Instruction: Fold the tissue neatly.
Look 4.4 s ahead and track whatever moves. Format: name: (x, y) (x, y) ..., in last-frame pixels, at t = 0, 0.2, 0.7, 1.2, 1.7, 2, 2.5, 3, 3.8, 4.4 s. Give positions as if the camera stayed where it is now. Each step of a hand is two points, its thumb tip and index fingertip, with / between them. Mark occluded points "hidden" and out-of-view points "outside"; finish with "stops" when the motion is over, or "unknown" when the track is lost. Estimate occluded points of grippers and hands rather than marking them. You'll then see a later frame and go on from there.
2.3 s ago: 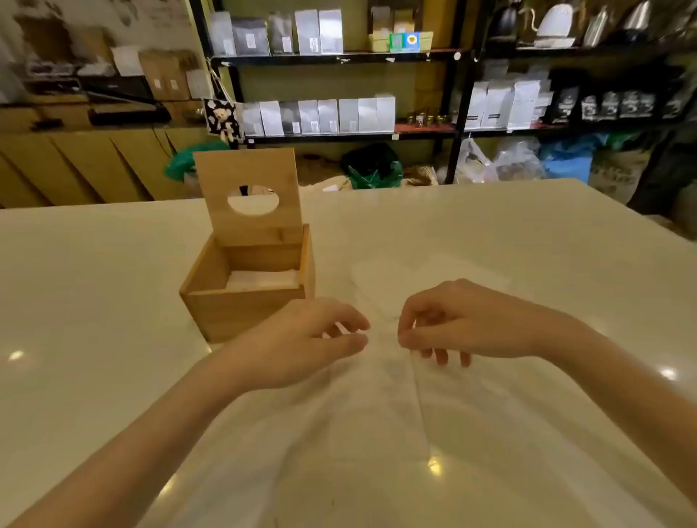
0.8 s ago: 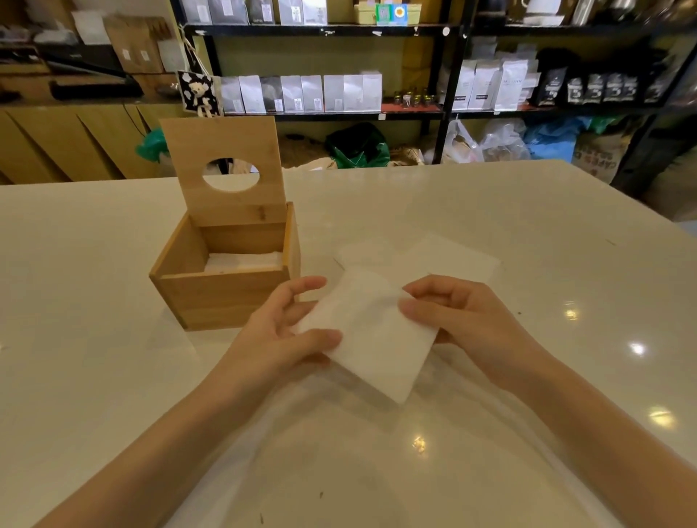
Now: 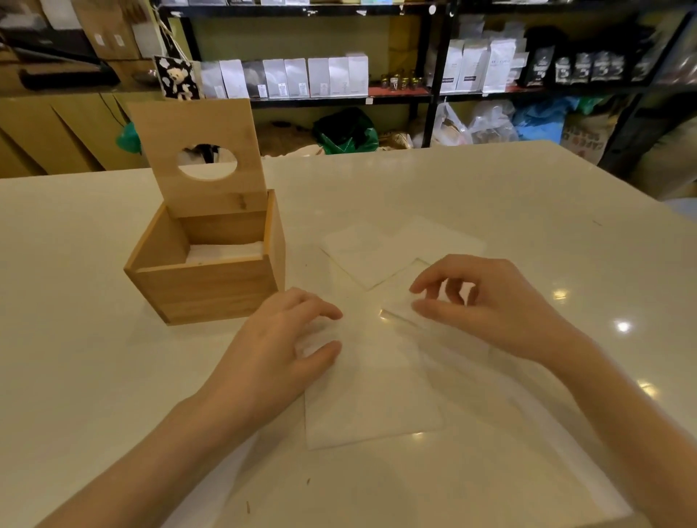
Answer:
white folded tissue: (427, 307) (427, 307) (459, 310) (457, 276) (382, 335) (372, 367) (367, 386) stops
white folded tissue: (365, 254) (365, 254) (365, 254) (365, 254) (365, 254) (365, 254) (365, 254) (365, 254) (364, 245) (390, 260)
left hand: (347, 334)/(356, 308) (399, 307)/(405, 293) (443, 301)/(434, 278) (429, 271)/(433, 260) (344, 310)/(356, 309) (332, 347)/(343, 344) (331, 370)/(338, 317) (375, 304)/(379, 281) (362, 253)/(370, 243) (357, 258)/(360, 251)
right hand: (414, 304)/(411, 297) (485, 283)/(474, 281) (477, 302)/(474, 290) (485, 266)/(488, 257) (424, 309)/(424, 304) (412, 346)/(415, 336) (406, 373)/(401, 319) (408, 318)/(390, 285) (387, 276)/(378, 285) (430, 223)/(418, 240)

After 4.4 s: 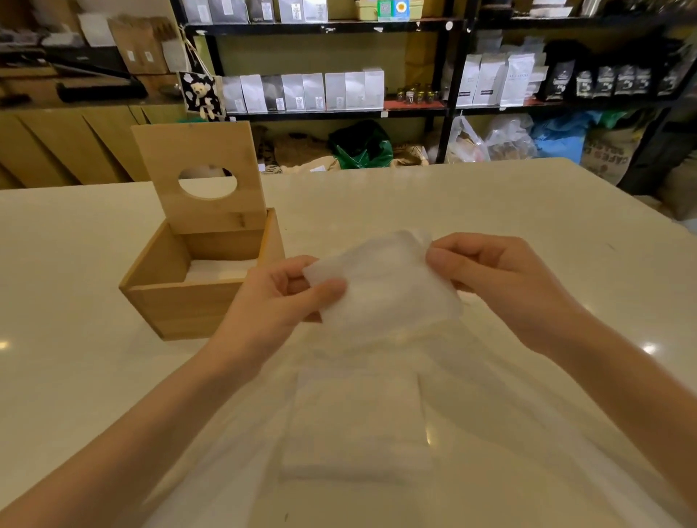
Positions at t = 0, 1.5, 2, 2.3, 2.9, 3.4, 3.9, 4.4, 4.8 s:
white folded tissue: (383, 287) (353, 424) (353, 424) (353, 424) (353, 424) (353, 424) hidden hidden hidden
white folded tissue: (447, 267) (447, 267) (447, 267) (449, 268) (435, 255) (357, 397) (353, 447) (355, 440) (354, 436)
left hand: (347, 285)/(353, 276) (401, 354)/(409, 325) (423, 250)/(429, 222) (430, 259)/(429, 227) (397, 231)/(393, 191) (301, 367)/(289, 335) (314, 405)/(321, 397) (320, 397)/(324, 377) (327, 404)/(338, 358)
right hand: (424, 251)/(410, 269) (440, 332)/(416, 300) (470, 267)/(479, 245) (470, 269)/(468, 257) (479, 231)/(491, 205) (408, 349)/(435, 347) (406, 386)/(397, 384) (401, 387)/(397, 354) (388, 404)/(383, 371)

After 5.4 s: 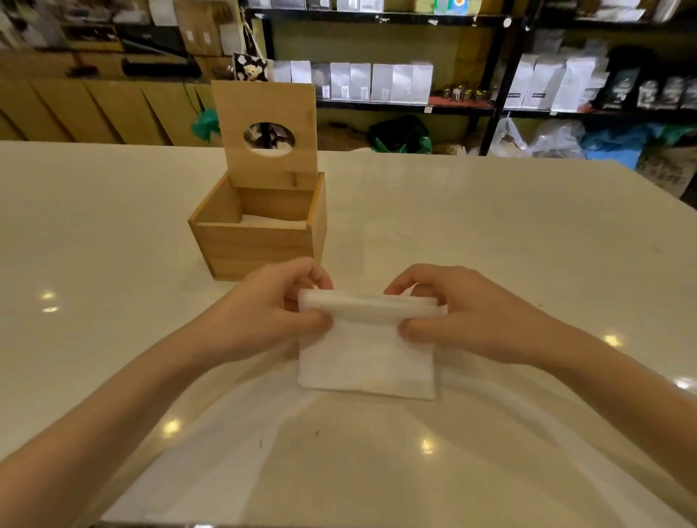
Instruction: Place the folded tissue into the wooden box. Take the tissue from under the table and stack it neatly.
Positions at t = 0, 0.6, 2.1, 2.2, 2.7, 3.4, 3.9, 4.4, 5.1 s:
white folded tissue: (368, 344) (230, 204) (270, 228) (270, 229) (269, 224) (245, 212) hidden hidden hidden
left hand: (342, 322)/(342, 302) (218, 178)/(227, 185) (247, 205)/(245, 205) (255, 207)/(243, 207) (249, 187)/(241, 232) (249, 206)/(254, 233) (262, 244)/(276, 169) outside outside/(334, 477)
right hand: (398, 324)/(380, 302) (281, 198)/(279, 188) (315, 202)/(314, 206) (310, 207)/(314, 210) (306, 213)/(304, 224) (279, 208)/(285, 238) (289, 242)/(313, 161) outside outside/(411, 492)

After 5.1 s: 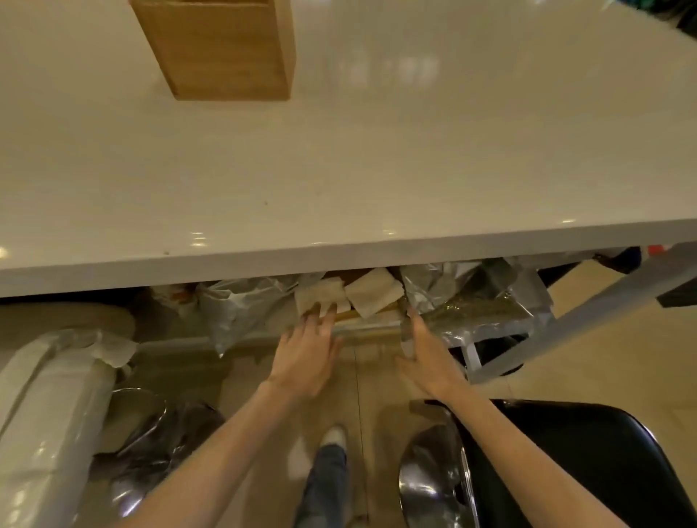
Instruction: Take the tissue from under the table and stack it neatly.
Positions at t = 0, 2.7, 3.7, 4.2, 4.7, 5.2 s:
stack of white tissues: (321, 295) (335, 300) (322, 361) (312, 195) (314, 135) (316, 117)
stack of white tissues: (374, 292) (375, 300) (497, 343) (487, 172) (444, 119) (420, 104)
left hand: (340, 333)/(335, 300) (324, 319)/(326, 303) (344, 335)/(348, 320) (332, 156)/(336, 168) (330, 115)/(348, 81) (356, 101)/(374, 51)
right hand: (387, 355)/(403, 304) (378, 290)/(377, 283) (494, 321)/(503, 330) (473, 138)/(494, 140) (434, 96)/(442, 87) (427, 93)/(405, 53)

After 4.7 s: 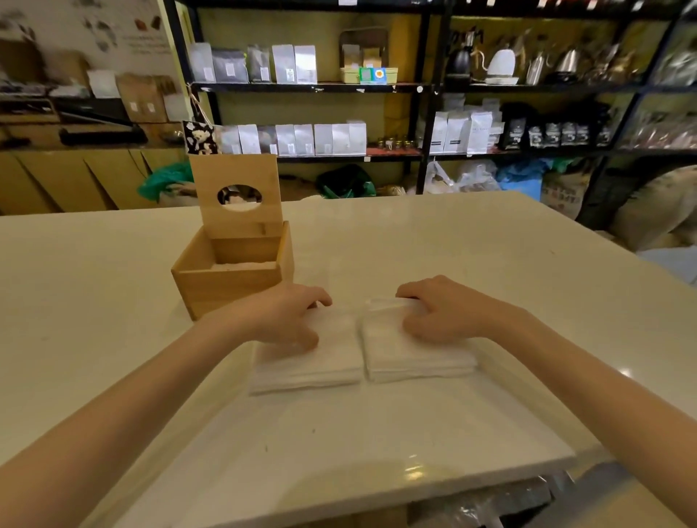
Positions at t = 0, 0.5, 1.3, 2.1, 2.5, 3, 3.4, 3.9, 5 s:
stack of white tissues: (308, 353) (310, 363) (310, 363) (310, 363) (310, 363) (310, 363) (310, 363) (310, 363) (240, 294)
stack of white tissues: (416, 343) (395, 337) (415, 337) (415, 333) (395, 258) (306, 318) (307, 335) (307, 335) (248, 250)
left hand: (321, 338)/(336, 302) (343, 351)/(355, 301) (402, 325)/(402, 289) (403, 338)/(398, 324) (364, 253)/(372, 249) (269, 311)/(274, 302) (276, 328)/(264, 323) (288, 344)/(278, 325) (209, 259)/(226, 241)
right hand: (406, 321)/(411, 320) (400, 334)/(379, 293) (426, 319)/(415, 285) (429, 318)/(433, 319) (415, 234)/(404, 226) (334, 299)/(323, 301) (334, 321)/(347, 321) (330, 336)/(333, 312) (286, 242)/(274, 228)

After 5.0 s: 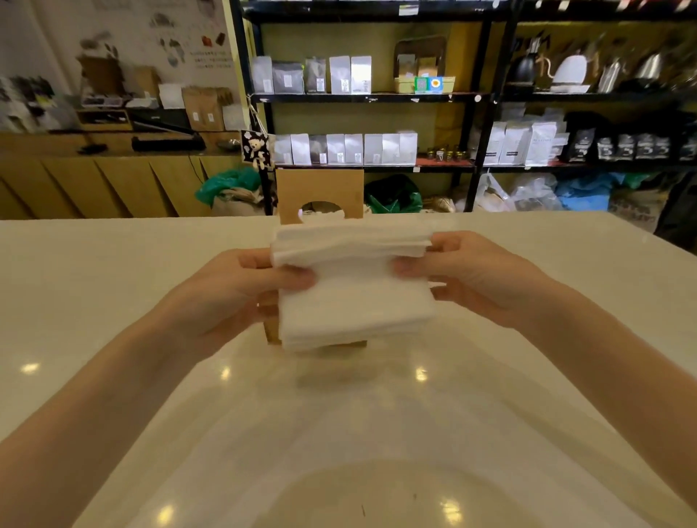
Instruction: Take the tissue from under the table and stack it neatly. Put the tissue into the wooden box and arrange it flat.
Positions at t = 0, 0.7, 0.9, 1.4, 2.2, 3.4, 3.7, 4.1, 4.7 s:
stack of white tissues: (355, 335) (317, 285) (317, 289) (319, 299) (323, 307) hidden hidden hidden hidden
stack of white tissues: (355, 281) (322, 253) (323, 263) (324, 281) (324, 286) (331, 286) (331, 288) (326, 291) (327, 294)
left hand: (313, 289)/(325, 267) (296, 242)/(286, 250) (294, 249)/(285, 252) (299, 270)/(289, 279) (301, 263)/(288, 259) (321, 283)/(324, 276) (325, 290)/(334, 256) (309, 301)/(303, 260) (315, 296)/(302, 275)
right hand: (401, 275)/(380, 255) (347, 245)/(352, 247) (352, 251)/(351, 250) (355, 264)/(348, 268) (345, 257)/(349, 252) (340, 260)/(335, 266) (344, 277)/(331, 259) (342, 296)/(330, 264) (342, 291)/(340, 273)

